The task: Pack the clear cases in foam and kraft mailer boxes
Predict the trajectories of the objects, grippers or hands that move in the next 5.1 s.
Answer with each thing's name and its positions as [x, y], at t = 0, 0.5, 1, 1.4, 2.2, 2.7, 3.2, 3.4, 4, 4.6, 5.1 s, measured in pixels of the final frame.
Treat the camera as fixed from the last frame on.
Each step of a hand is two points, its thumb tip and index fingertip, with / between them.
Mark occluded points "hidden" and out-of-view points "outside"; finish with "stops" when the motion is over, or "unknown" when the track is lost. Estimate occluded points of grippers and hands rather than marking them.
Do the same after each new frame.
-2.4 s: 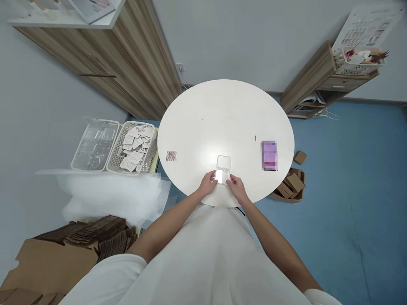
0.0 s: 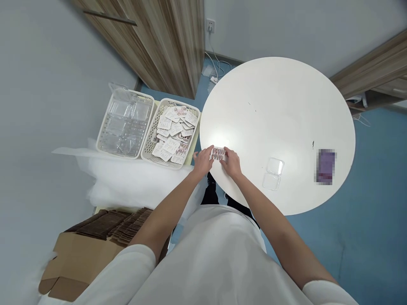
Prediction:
clear plastic hinged case: [271, 180] [271, 180] [271, 180] [271, 180] [275, 183] [274, 189] [273, 195] [272, 196] [274, 197] [285, 191] [286, 189]
set of press-on nails: [218, 154] [248, 180] [273, 186] [270, 180] [275, 184] [274, 190] [274, 197] [273, 197] [274, 198] [286, 192] [286, 190]
left hand: [212, 160]/[214, 147] [239, 185]/[243, 170] [264, 190]/[269, 177] [261, 185]/[266, 172] [269, 189]/[268, 177] [268, 193]/[263, 179] [264, 198]/[261, 188] [262, 198]/[261, 190] [261, 197]/[260, 190] [274, 199]/[267, 188] [280, 198]/[271, 191]
right hand: [222, 160]/[224, 147] [252, 187]/[255, 172] [275, 193]/[278, 179] [273, 188]/[275, 174] [277, 191]/[277, 175] [288, 191]/[283, 179] [290, 191]/[284, 180] [291, 194]/[286, 184] [288, 206]/[283, 190] [295, 200]/[293, 190] [296, 196]/[294, 187]

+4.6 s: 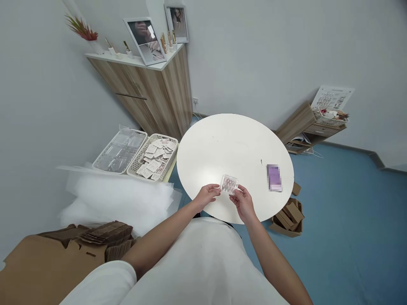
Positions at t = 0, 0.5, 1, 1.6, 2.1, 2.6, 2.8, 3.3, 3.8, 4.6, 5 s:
clear plastic hinged case: [229, 185] [230, 183] [216, 178] [188, 165] [185, 160] stops
set of press-on nails: [229, 185] [230, 183] [216, 178] [188, 166] hidden hidden hidden [186, 159] stops
left hand: [220, 190]/[220, 187] [226, 190]/[223, 189] [211, 186]/[209, 178] [187, 171]/[184, 165] [185, 165]/[181, 159] [185, 165]/[180, 158] [185, 166]/[179, 159] [192, 188]/[188, 183] [183, 217]/[180, 211] [113, 235]/[94, 229] [136, 212]/[128, 208]
right hand: [236, 190]/[237, 186] [237, 188]/[238, 184] [223, 182]/[224, 180] [192, 170]/[195, 166] [187, 166]/[192, 161] [186, 166]/[192, 161] [186, 170]/[192, 162] [193, 191]/[193, 185] [185, 213]/[182, 208] [110, 225]/[115, 213] [144, 200]/[148, 188]

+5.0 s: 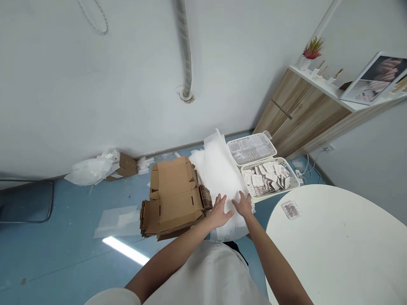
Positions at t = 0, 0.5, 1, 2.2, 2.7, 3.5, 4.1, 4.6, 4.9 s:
white foam sheet: [226, 178] [225, 179] [225, 180] [225, 182] [242, 210] [295, 269] [288, 262] [289, 266] [289, 266]
left hand: [233, 212]/[226, 196] [233, 209]/[227, 202] [234, 202]/[232, 199] [225, 220]/[225, 221] [244, 229]/[237, 216] [299, 282]/[299, 266] [291, 291]/[301, 282] [292, 297]/[299, 286] [291, 256]/[295, 244]
right hand: [233, 199]/[240, 192] [234, 200]/[235, 191] [236, 199]/[232, 198] [245, 201]/[247, 192] [292, 252]/[294, 242] outside outside outside [308, 293]/[312, 285]

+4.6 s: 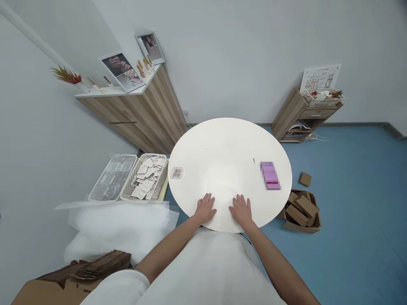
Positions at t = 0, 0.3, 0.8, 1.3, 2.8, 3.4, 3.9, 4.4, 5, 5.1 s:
clear plastic hinged case: [177, 173] [177, 173] [177, 173] [183, 176] [223, 206] [222, 207] [223, 206] [223, 204] hidden hidden
set of press-on nails: [177, 173] [177, 173] hidden hidden [223, 207] [222, 207] [223, 206] [223, 204] hidden hidden
left hand: [214, 210]/[214, 199] [196, 195]/[194, 186] [173, 180]/[168, 174] [181, 183]/[178, 177] [213, 216]/[219, 204] [215, 214]/[221, 206] [214, 206]/[218, 205] [212, 210]/[215, 203] [215, 210]/[218, 206] [216, 207]/[218, 202]
right hand: [231, 206]/[233, 199] [213, 198]/[215, 190] [185, 187]/[185, 178] [187, 184]/[186, 175] [228, 216]/[225, 205] [227, 214]/[224, 206] [227, 216]/[224, 209] [230, 213]/[223, 208] [228, 214]/[224, 208] [230, 211]/[227, 207]

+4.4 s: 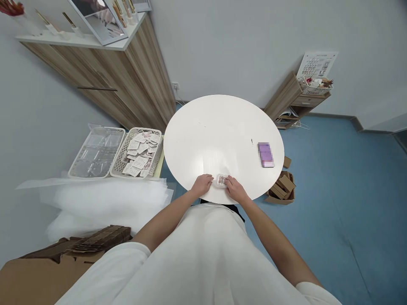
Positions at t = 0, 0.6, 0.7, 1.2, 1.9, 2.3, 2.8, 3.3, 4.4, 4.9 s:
left hand: [212, 185]/[215, 179] [216, 185]/[218, 182] [218, 182]/[218, 178] [214, 174]/[215, 177] [213, 183]/[219, 178] [214, 188]/[219, 180] [213, 174]/[214, 173] [204, 170]/[204, 170] [219, 185]/[224, 175] [218, 188]/[223, 180]
right hand: [229, 188]/[223, 184] [229, 188]/[224, 184] [231, 185]/[227, 182] [231, 180]/[228, 181] [227, 188]/[222, 184] [223, 189]/[222, 183] [226, 178]/[226, 175] [234, 172]/[234, 167] [224, 172]/[224, 168] [226, 175]/[225, 167]

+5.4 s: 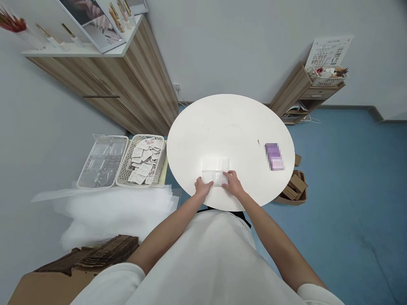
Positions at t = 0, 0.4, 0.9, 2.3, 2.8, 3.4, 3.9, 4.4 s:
white foam sheet: [216, 173] [218, 171] [220, 171] [224, 181] [223, 176] [223, 176] [222, 175] [199, 161]
left hand: [211, 181]/[201, 177] [213, 181]/[213, 179] [221, 181]/[220, 176] [219, 189]/[220, 184] [216, 180]/[214, 180] [214, 183]/[212, 185] [214, 176]/[214, 178] [191, 164]/[193, 165]
right hand: [224, 186]/[223, 173] [222, 186]/[222, 175] [223, 180]/[224, 175] [224, 189]/[224, 186] [229, 179]/[233, 170] [233, 185]/[232, 179] [233, 174]/[229, 173] [207, 160]/[206, 160]

